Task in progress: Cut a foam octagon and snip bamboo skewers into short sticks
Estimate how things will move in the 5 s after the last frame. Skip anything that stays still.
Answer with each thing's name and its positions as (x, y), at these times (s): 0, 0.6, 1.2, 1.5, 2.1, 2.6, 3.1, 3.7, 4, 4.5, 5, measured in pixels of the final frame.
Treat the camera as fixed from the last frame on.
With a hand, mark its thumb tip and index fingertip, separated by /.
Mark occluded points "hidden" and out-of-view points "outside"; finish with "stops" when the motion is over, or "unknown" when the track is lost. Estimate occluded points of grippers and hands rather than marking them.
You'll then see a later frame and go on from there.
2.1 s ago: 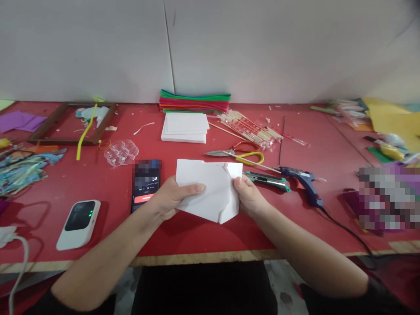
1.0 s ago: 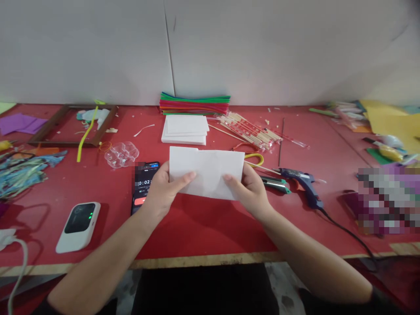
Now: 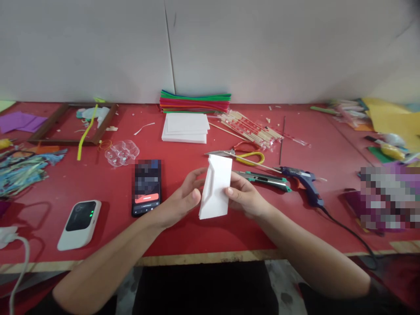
large white foam board piece: (207, 186) (197, 196) (196, 200) (196, 200) (197, 198) (197, 198) (194, 199) (186, 196) (180, 195) (175, 191) (171, 188)
white foam offcut with paper backing: (218, 187) (210, 196) (211, 200) (213, 200) (216, 199) (219, 196) (220, 194) (225, 189) (230, 186) (237, 180) (246, 174)
left hand: (202, 188)/(211, 170) (198, 187)/(214, 177) (203, 196)/(216, 179) (203, 197)/(221, 184) (199, 196)/(223, 181) (198, 199)/(217, 174) (192, 201)/(220, 184) (180, 197)/(186, 209) (168, 195)/(181, 212) unknown
right hand: (225, 190)/(215, 178) (214, 200)/(213, 197) (216, 204)/(222, 203) (219, 205)/(220, 202) (222, 205)/(223, 200) (225, 201)/(230, 198) (225, 200)/(229, 196) (230, 193)/(235, 190) (236, 188)/(240, 186) (242, 181)/(247, 181) (251, 174)/(254, 175)

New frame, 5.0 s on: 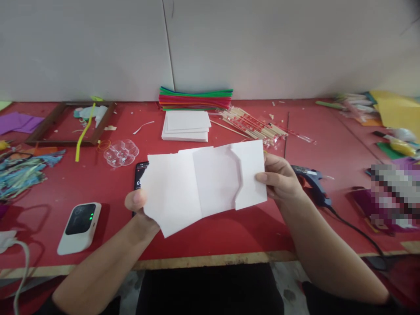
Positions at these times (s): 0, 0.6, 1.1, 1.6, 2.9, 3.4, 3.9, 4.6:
large white foam board piece: (172, 191) (168, 187) (172, 181) (175, 174) (173, 178) (174, 185) (169, 184) (180, 181)
white foam offcut with paper backing: (251, 174) (269, 163) (273, 159) (267, 159) (278, 161) (288, 160) (328, 134) (222, 74)
left hand: (125, 195)/(156, 199) (111, 199)/(133, 201) unknown
right hand: (256, 175)/(259, 175) (271, 166)/(273, 162) (273, 162)/(274, 162) (270, 163)/(266, 157) (268, 155)/(273, 164) (276, 152)/(283, 160) (319, 128)/(331, 143) (225, 87)/(230, 88)

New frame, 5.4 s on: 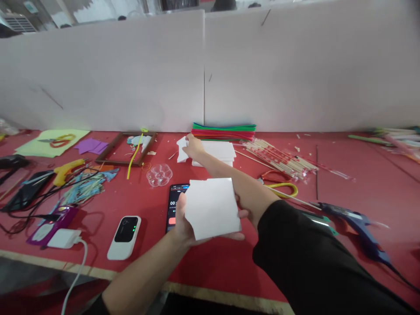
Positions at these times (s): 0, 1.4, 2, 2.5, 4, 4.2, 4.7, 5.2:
large white foam board piece: (212, 208) (211, 202) (234, 209) (226, 197) (215, 184) (215, 185) (220, 188) (219, 187)
green and black utility knife: (318, 222) (294, 217) (303, 222) (270, 215) (265, 220) (257, 220) (255, 220) (253, 219)
left hand: (181, 191)/(229, 188) (185, 183)/(227, 185) (227, 204)/(218, 192) (228, 203)/(226, 196) (228, 193)/(219, 183) (228, 197)/(221, 191) (235, 206)/(220, 215) (232, 204)/(224, 206)
right hand: (183, 146)/(185, 140) (303, 224)/(301, 218) (285, 215)/(292, 211) (244, 203)/(248, 200) (247, 215)/(246, 201) (248, 219)/(243, 201) (245, 223)/(242, 205) (246, 222)/(242, 204)

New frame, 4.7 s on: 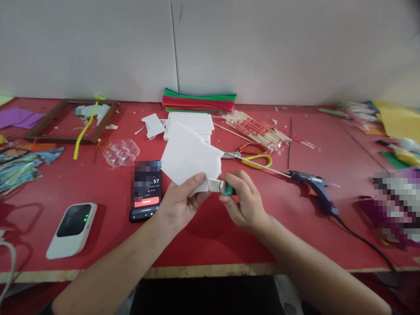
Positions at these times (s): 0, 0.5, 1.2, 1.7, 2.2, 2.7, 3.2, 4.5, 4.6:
large white foam board piece: (190, 157) (189, 157) (190, 158) (189, 158) (192, 160) (194, 162) (196, 163) (200, 166) (200, 166)
green and black utility knife: (224, 187) (223, 186) (222, 187) (223, 188) (225, 189) (228, 189) (229, 189) (235, 181) (235, 180)
left hand: (207, 178)/(191, 189) (204, 175)/(197, 179) (203, 173)/(200, 169) (200, 172)/(192, 177) (206, 176)/(201, 175) (205, 182)/(204, 180) (206, 183)/(203, 183) (209, 183)/(205, 180) (209, 183)/(205, 181)
right hand: (220, 196)/(217, 176) (220, 195)/(217, 175) (219, 196)/(215, 178) (219, 196)/(214, 178) (221, 198)/(217, 179) (224, 199)/(220, 179) (225, 197)/(222, 179) (230, 188)/(228, 170) (230, 188)/(228, 170)

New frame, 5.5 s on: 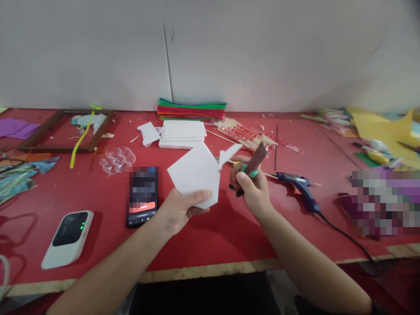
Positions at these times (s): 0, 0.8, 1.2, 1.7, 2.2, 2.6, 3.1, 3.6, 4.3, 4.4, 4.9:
large white foam board piece: (196, 175) (192, 172) (192, 160) (189, 166) (165, 149) (159, 152) (199, 166) (209, 179) (168, 158) (174, 159) (194, 166)
green and black utility knife: (250, 171) (237, 175) (221, 185) (235, 186) (227, 182) (240, 172) (258, 184) (247, 181) (244, 181) (244, 183) (226, 190)
small white foam scrap: (229, 154) (224, 172) stops
left hand: (212, 192)/(207, 178) (204, 184)/(201, 172) (198, 177)/(195, 167) (197, 183)/(192, 167) (180, 169)/(177, 158) (180, 167)/(175, 156) (203, 180)/(198, 172) (215, 194)/(216, 190) (178, 173)/(185, 181) (183, 173)/(189, 177) (203, 184)/(201, 181)
right hand: (236, 173)/(233, 164) (224, 176)/(234, 179) (224, 195)/(215, 182) (224, 193)/(222, 180) (221, 186)/(230, 187) (234, 173)/(238, 170) (233, 180)/(233, 174) (224, 182)/(229, 192) (228, 182)/(225, 184) (233, 184)/(225, 181) (225, 199)/(219, 187)

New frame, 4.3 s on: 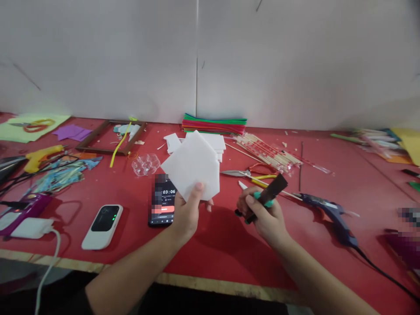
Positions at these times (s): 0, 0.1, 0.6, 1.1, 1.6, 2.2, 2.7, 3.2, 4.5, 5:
large white foam board piece: (193, 167) (199, 169) (215, 178) (216, 179) (217, 182) (219, 182) (218, 180) (214, 186) (219, 190) (221, 194)
green and black utility knife: (264, 198) (264, 200) (245, 204) (245, 206) (245, 210) (244, 208) (250, 198) (245, 202) (250, 206) (252, 205)
left hand: (202, 182)/(206, 190) (206, 182)/(209, 187) (224, 195)/(220, 192) (224, 196)/(221, 196) (225, 197)/(222, 195) (224, 198)/(222, 198) (216, 190)/(223, 181) (220, 194)/(222, 185) (224, 204)/(223, 183) (224, 207)/(226, 188)
right hand: (247, 197)/(244, 199) (253, 200)/(244, 196) (244, 213)/(238, 200) (242, 214)/(238, 200) (241, 218)/(236, 202) (240, 218)/(237, 201) (253, 205)/(238, 195) (252, 209)/(236, 198) (248, 216)/(240, 199) (250, 214)/(244, 195)

